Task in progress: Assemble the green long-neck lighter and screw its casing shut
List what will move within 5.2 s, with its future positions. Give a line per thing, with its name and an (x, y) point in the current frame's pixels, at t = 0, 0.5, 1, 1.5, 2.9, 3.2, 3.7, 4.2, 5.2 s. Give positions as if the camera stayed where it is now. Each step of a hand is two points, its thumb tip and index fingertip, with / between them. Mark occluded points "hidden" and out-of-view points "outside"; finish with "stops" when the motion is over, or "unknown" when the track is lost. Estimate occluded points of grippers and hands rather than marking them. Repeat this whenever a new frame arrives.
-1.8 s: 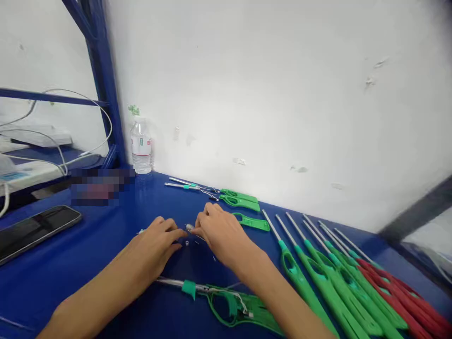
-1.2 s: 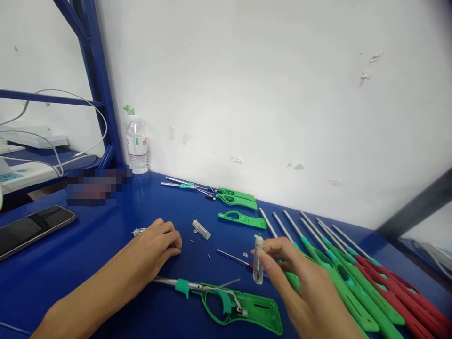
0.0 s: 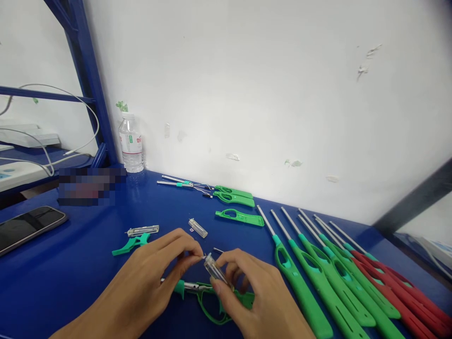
green long-neck lighter body: (209, 302) (209, 302) (209, 302) (209, 302) (216, 302) (216, 303) (216, 303) (220, 303) (222, 304)
clear gas cartridge: (215, 270) (210, 277) (210, 284) (209, 286) (245, 275) (244, 273) (243, 274) (243, 273) (251, 278)
left hand: (196, 249)/(202, 262) (192, 251)/(194, 267) (185, 254)/(196, 269) (188, 257)/(193, 275) (198, 283)/(213, 296) (200, 284)/(213, 291) (199, 283)/(211, 291) (215, 269)/(233, 274) (216, 271)/(231, 276)
right hand: (218, 283)/(214, 279) (213, 296)/(209, 290) (211, 308)/(215, 302) (210, 310)/(216, 307) (234, 273)/(233, 286) (232, 269)/(233, 286) (232, 267)/(232, 287) (229, 283)/(224, 281) (240, 279)/(227, 273)

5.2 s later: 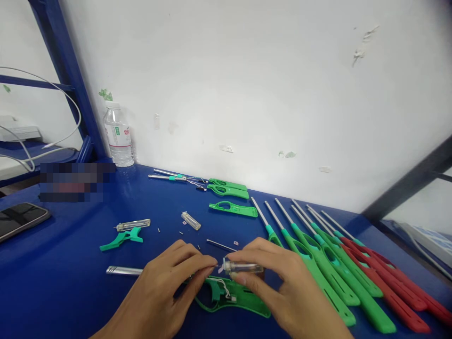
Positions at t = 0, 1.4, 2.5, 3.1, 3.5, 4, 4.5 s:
clear gas cartridge: (242, 267) (241, 272) (240, 275) stops
left hand: (206, 262)/(222, 266) (208, 267)/(223, 273) (203, 269)/(221, 278) (202, 267)/(222, 274) (206, 269)/(217, 280) stops
right hand: (232, 269)/(218, 263) (229, 275)/(215, 271) (228, 280)/(209, 272) (229, 278)/(212, 271) (232, 277)/(218, 278) (228, 280)/(216, 276) (226, 280)/(216, 275)

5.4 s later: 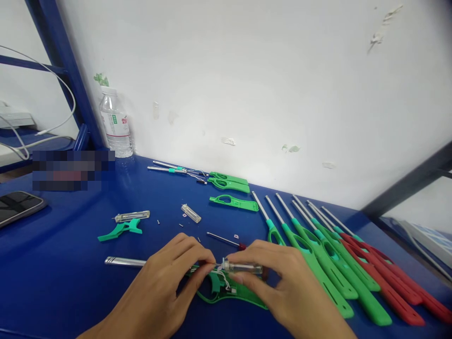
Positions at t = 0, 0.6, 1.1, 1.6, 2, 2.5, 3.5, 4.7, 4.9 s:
clear gas cartridge: (243, 267) (250, 269) (252, 276) (249, 280) (250, 281) (250, 281) (248, 282) (251, 285) (245, 288)
left hand: (207, 258)/(217, 270) (201, 261)/(226, 260) (210, 273)/(224, 279) (209, 287)/(221, 279) (210, 286)/(224, 280) (211, 286)/(227, 283) (209, 285)/(224, 281) (208, 282)/(232, 278) (213, 285)/(230, 278)
right hand: (231, 272)/(217, 266) (241, 274)/(231, 272) (244, 284)/(237, 282) (242, 285)/(231, 287) (242, 285)/(239, 298) (244, 287)/(236, 283) (246, 290)/(239, 296) (243, 288)/(235, 290) (249, 257)/(240, 265)

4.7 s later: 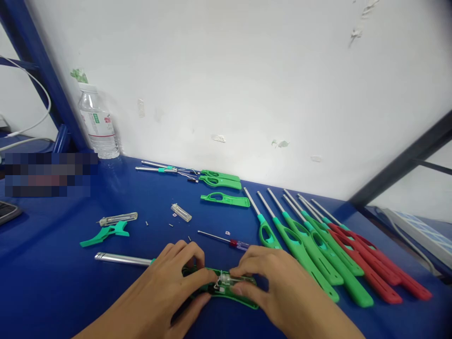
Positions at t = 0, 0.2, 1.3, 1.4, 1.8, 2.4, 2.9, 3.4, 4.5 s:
green long-neck lighter body: (210, 285) (207, 283) (191, 279) (191, 279) (193, 284) (195, 282) (197, 282) stops
green casing cover: (225, 200) (225, 200) (224, 194) (226, 191) (234, 269) (220, 280) (219, 281) stops
left hand: (198, 281)/(222, 275) (203, 283)/(220, 275) (166, 237)/(188, 233) (162, 231)/(184, 215) (175, 251)/(204, 243) (168, 258)/(191, 263) (168, 261)/(189, 267) (165, 263)/(189, 269) (166, 262)/(187, 272)
right hand: (234, 284)/(226, 286) (239, 252)/(230, 261) (234, 204)/(231, 198) (242, 204)/(233, 195) (243, 290)/(228, 252) (232, 295)/(220, 275) (230, 300)/(216, 275) stops

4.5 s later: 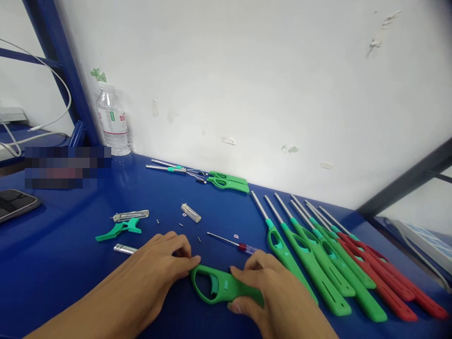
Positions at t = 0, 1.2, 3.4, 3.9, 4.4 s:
green long-neck lighter body: (208, 285) (205, 284) (222, 290) (213, 304) (204, 289)
green casing cover: (229, 286) (227, 287) (252, 293) (235, 300) (227, 289)
left hand: (177, 261)/(196, 272) (168, 257)/(178, 267) (167, 279)/(203, 262) unknown
right hand: (236, 302)/(222, 278) (231, 309)/(225, 289) unknown

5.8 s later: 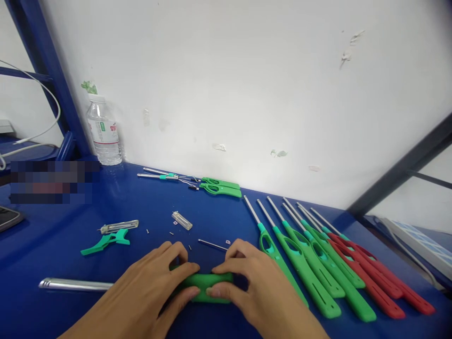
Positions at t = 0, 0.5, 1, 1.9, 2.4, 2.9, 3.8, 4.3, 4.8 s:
green long-neck lighter body: (187, 285) (185, 284) (178, 283) (178, 283) (176, 295) (177, 291) (193, 298) (191, 295) (186, 293)
small metal screw: (190, 248) hidden hidden (181, 258) hidden hidden hidden hidden hidden
left hand: (192, 280)/(196, 274) (185, 262)/(198, 247) (173, 253)/(185, 246) (172, 250)/(179, 262) (175, 253)/(177, 268) (181, 248)/(197, 256) (173, 287)/(201, 288) (175, 280)/(207, 280) (186, 267)/(213, 262)
right hand: (208, 288)/(208, 283) (210, 272)/(211, 271) (234, 245)/(229, 260) (230, 247)/(226, 263) (228, 248)/(224, 265) (209, 326)/(212, 290) (223, 302)/(224, 292) (219, 302)/(220, 290) (231, 248)/(231, 268)

